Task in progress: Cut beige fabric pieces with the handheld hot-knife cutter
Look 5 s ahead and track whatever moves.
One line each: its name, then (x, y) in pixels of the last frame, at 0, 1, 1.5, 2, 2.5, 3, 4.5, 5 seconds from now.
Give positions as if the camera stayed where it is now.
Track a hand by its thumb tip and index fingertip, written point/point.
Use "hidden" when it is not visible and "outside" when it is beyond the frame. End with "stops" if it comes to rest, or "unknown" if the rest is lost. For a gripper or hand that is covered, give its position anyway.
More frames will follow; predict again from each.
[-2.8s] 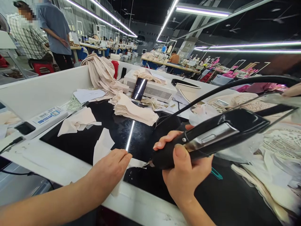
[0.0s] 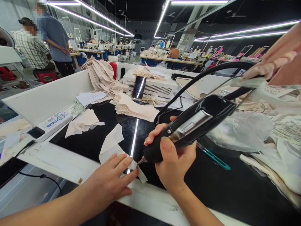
black handheld hot-knife cutter: (190, 126) (185, 121) (173, 118) (166, 113) (160, 113) (199, 112) (218, 136) (217, 136)
beige fabric piece: (118, 151) (118, 151) (118, 150) (119, 150) (118, 149) (123, 158) (121, 155) (121, 152)
left hand: (130, 192)/(138, 170) (131, 191)/(138, 170) (132, 193)/(139, 171) (133, 190)/(139, 170) (132, 191)/(140, 170) (116, 154)/(126, 157) (143, 181)/(145, 180) (137, 172)/(143, 170)
right hand: (157, 133)/(167, 128) (156, 128)/(165, 122) (147, 124)/(156, 121) (143, 120)/(152, 116) (139, 119)/(148, 113) (162, 121)/(175, 111) (177, 143)/(187, 128) (176, 142)/(186, 127)

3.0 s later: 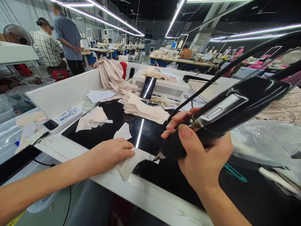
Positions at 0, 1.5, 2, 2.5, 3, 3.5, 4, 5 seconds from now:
black handheld hot-knife cutter: (221, 116) (242, 144) (242, 144) (240, 141) (224, 129) (218, 129) (235, 142) (235, 142)
beige fabric piece: (130, 157) (128, 154) (128, 151) (127, 150) (128, 150) (128, 151) (126, 159) (127, 157)
left hand: (123, 152)/(133, 157) (150, 182)/(151, 182) (144, 172)/(149, 171) (142, 172)/(149, 171) (142, 172)/(149, 169) (142, 178)/(149, 170) (144, 198)/(151, 176) (138, 182)/(147, 176)
right hand: (178, 123)/(192, 114) (193, 147)/(204, 133) (193, 146)/(204, 132) (192, 142)/(205, 129) (183, 131)/(195, 123) (176, 129)/(191, 122) (184, 145)/(196, 130) (185, 144)/(197, 132)

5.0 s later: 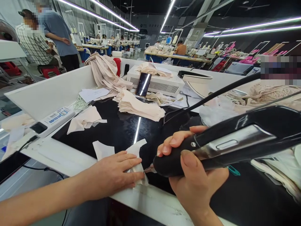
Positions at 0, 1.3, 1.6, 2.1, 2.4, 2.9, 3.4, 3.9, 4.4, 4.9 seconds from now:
black handheld hot-knife cutter: (233, 141) (214, 125) (208, 126) (206, 127) (213, 131) (220, 131) (220, 134) (222, 134) (217, 128) (207, 122)
beige fabric piece: (122, 157) (123, 157) (123, 158) (122, 162) (129, 180) (125, 175) stops
left hand: (134, 183)/(143, 175) (134, 187)/(144, 175) (135, 188)/(144, 176) (141, 200)/(147, 178) (127, 155)/(143, 157) (125, 147)/(139, 152) (119, 148)/(137, 156) (126, 155)/(137, 163) stops
right hand: (179, 145)/(192, 130) (171, 129)/(187, 119) (168, 128)/(184, 118) (166, 131)/(180, 120) (171, 133)/(185, 122) (172, 135)/(186, 124) (170, 135)/(186, 124) (167, 136)/(183, 132) (168, 129)/(181, 125) (166, 124)/(177, 120)

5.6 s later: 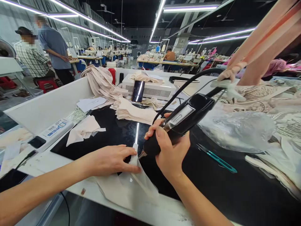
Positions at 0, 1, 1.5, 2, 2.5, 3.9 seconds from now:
black handheld hot-knife cutter: (181, 122) (194, 111) (265, 121) stops
beige fabric piece: (127, 185) (126, 182) (127, 174) (137, 155) (134, 137) (137, 110)
left hand: (127, 162)/(140, 171) (131, 156)/(140, 155) (138, 153)/(140, 157) (119, 128)/(115, 128) (125, 115)/(129, 127) (125, 100)/(121, 102)
right hand: (154, 125)/(164, 119) (167, 115)/(177, 111) (164, 136)/(159, 132) (129, 131)/(130, 142) (129, 118)/(129, 127) (148, 106)/(150, 105)

